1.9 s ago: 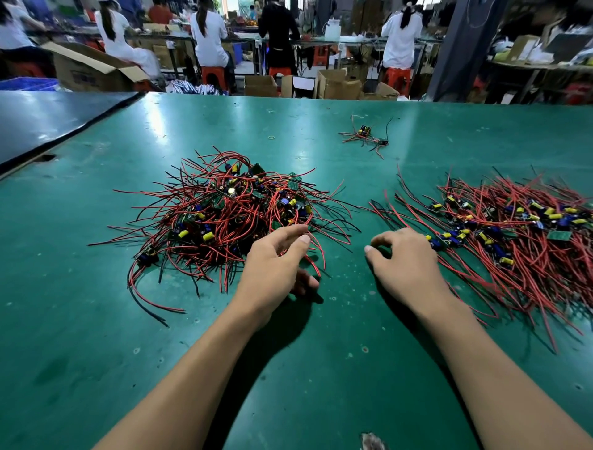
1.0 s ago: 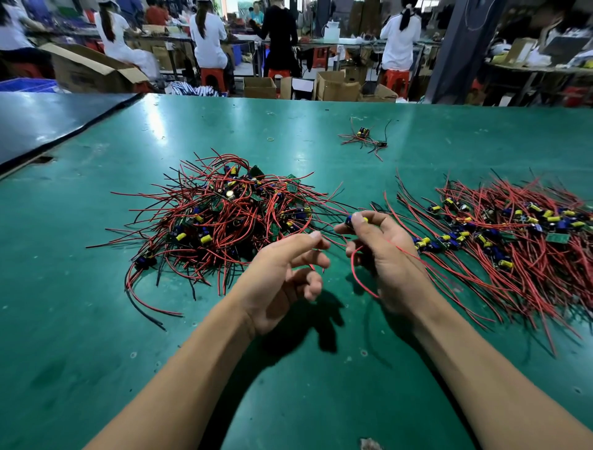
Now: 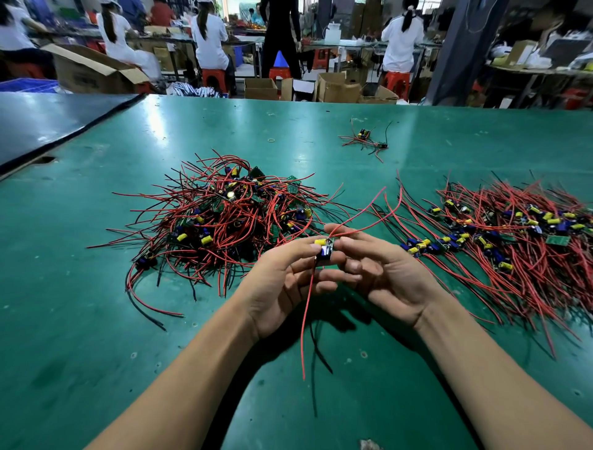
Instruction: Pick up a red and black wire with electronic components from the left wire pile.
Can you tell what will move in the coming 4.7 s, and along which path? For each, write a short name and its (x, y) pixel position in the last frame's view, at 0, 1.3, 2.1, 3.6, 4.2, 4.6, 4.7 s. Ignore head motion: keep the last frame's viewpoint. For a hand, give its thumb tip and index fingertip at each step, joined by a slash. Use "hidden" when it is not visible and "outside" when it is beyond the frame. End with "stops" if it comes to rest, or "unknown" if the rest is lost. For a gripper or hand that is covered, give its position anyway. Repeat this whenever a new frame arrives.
small circuit board with red and black wires: (324, 249) (333, 283) (326, 292) (333, 306) stops
left hand: (321, 251)/(338, 247) (334, 264)/(332, 269) (335, 276)/(328, 280) (341, 283)/(334, 288) stops
right hand: (337, 244)/(324, 233) (326, 248)/(321, 255) (332, 243)/(338, 250) (340, 235)/(347, 241) (351, 223)/(344, 226) (336, 247)/(331, 251) (337, 245)/(337, 247)

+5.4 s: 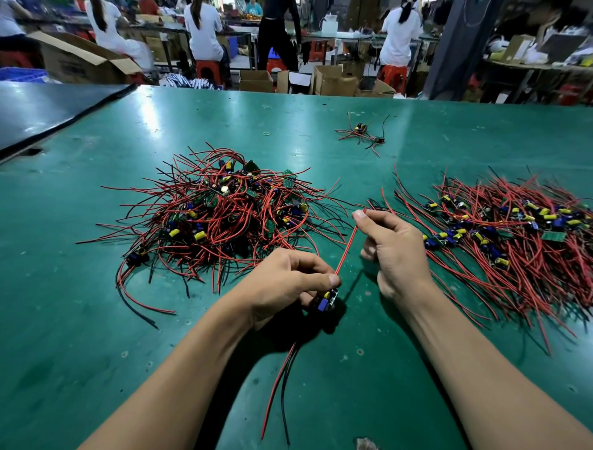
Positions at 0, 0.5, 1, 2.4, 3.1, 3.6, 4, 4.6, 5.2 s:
small circuit board with red and black wires: (326, 301) (327, 308) (325, 305) (324, 224) (318, 282) (314, 285) (321, 296) (318, 299) (320, 304)
left hand: (338, 282)/(334, 284) (341, 289)/(338, 292) (338, 288)/(335, 288) (310, 229)/(321, 231) (331, 272)/(337, 270) (329, 265)/(327, 271) (336, 273)/(336, 280) (334, 264)/(333, 277) (341, 268)/(339, 282)
right hand: (354, 213)/(359, 217) (362, 214)/(363, 225) (355, 213)/(360, 222) (339, 227)/(339, 239) (331, 241)/(328, 254) (327, 242)/(329, 253) (345, 221)/(345, 238) (332, 241)/(332, 239) (355, 220)/(360, 219)

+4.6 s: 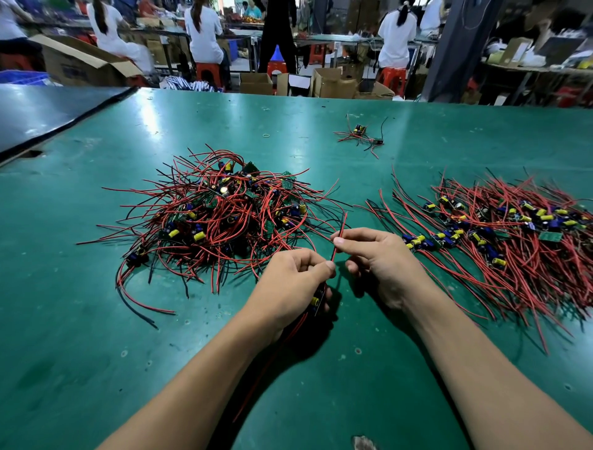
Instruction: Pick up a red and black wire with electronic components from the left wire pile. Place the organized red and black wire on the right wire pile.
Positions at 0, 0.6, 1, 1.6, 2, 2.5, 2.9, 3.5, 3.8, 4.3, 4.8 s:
small circuit board with red and black wires: (317, 299) (320, 304) (323, 264) (330, 248) (386, 246) hidden hidden hidden hidden (406, 244) (406, 244)
small circuit board with red and black wires: (292, 214) (292, 214) (292, 214) (292, 214) (292, 214) (292, 214) (304, 217) (342, 215) (330, 254) (328, 285) (317, 295)
left hand: (333, 263)/(332, 277) (339, 268)/(338, 282) (290, 211)/(323, 236) (287, 209)/(318, 218) (294, 252)/(293, 237) (289, 248)/(284, 224) (304, 246)/(307, 249) (324, 247)/(337, 249) (317, 225)/(335, 241) (337, 267)/(336, 264) (333, 270)/(327, 275)
right hand: (331, 241)/(331, 240) (354, 221)/(359, 219) (353, 217)/(347, 222) (327, 247)/(333, 237) (356, 241)/(358, 230) (351, 250)/(358, 238) (335, 249)/(341, 224) (381, 198)/(363, 204) (348, 215)/(338, 232) (327, 238)/(325, 248) (327, 245)/(331, 251)

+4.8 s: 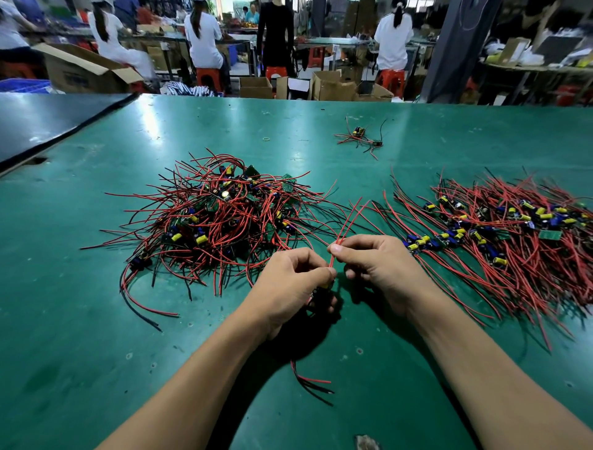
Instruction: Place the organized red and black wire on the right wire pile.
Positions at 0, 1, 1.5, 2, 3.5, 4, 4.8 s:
small circuit board with red and black wires: (318, 297) (317, 297) (318, 300) (320, 300) (334, 279) (325, 292) (314, 310)
left hand: (333, 272)/(327, 276) (335, 276)/(335, 278) (339, 281)/(338, 284) (338, 275)/(339, 277) (331, 273)/(344, 267) (333, 276)/(331, 279) (334, 262)/(340, 268)
right hand: (327, 247)/(332, 253) (343, 237)/(342, 239) (360, 216)/(364, 230) (373, 206)/(361, 223) (330, 250)/(325, 247) (331, 255)/(332, 250) (328, 244)/(331, 242)

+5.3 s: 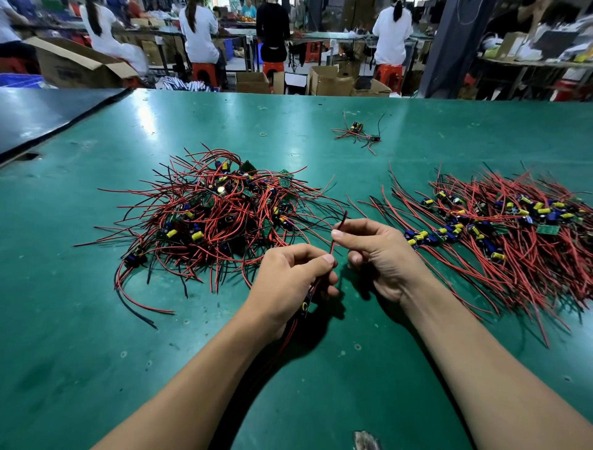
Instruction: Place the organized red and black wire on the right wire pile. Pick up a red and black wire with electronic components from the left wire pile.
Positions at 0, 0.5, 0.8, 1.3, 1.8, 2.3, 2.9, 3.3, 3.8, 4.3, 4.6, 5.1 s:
small circuit board with red and black wires: (306, 304) (309, 305) (307, 302) (309, 304) (313, 304) (301, 284) (311, 281) (390, 239) (388, 244) (389, 239) stops
left hand: (331, 258)/(334, 266) (335, 262)/(338, 270) (330, 258)/(335, 264) (335, 263)/(336, 271) (338, 263)/(341, 270) (287, 216)/(318, 235) (259, 203)/(307, 218) (289, 241)/(295, 238) (326, 263)/(325, 247) (314, 264)/(321, 255) (306, 265)/(317, 255) (296, 265)/(303, 256)
right hand: (333, 238)/(338, 230) (346, 216)/(345, 226) (325, 244)/(327, 248) (347, 219)/(343, 234) (355, 216)/(352, 226) (350, 213)/(335, 235) (304, 262)/(317, 252) (389, 224)/(387, 222) (362, 244)/(364, 241) (331, 256)/(326, 236) (318, 246)/(314, 247) (328, 252)/(320, 244)

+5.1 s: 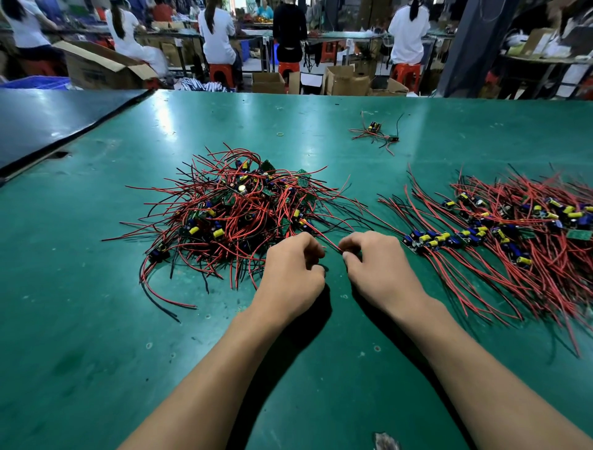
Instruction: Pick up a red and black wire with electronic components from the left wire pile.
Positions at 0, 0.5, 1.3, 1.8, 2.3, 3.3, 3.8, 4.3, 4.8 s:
small circuit board with red and black wires: (302, 221) (307, 222) (322, 249) (323, 247) (328, 237) (336, 217) (341, 265) (352, 285) (333, 274)
left hand: (315, 264)/(322, 255) (311, 232)/(310, 246) (322, 255)/(316, 240) (317, 250)/(313, 242) (330, 245)/(325, 253) (323, 213)/(331, 229) (347, 252)/(352, 255) (360, 271)/(364, 268) (352, 256)/(359, 266)
right hand: (347, 252)/(339, 244) (374, 228)/(357, 223) (340, 267)/(348, 276) (324, 258)/(328, 236) (337, 250)/(333, 240) (340, 245)/(329, 230) (343, 240)/(336, 248) (347, 248)/(350, 247) (353, 251)/(354, 236)

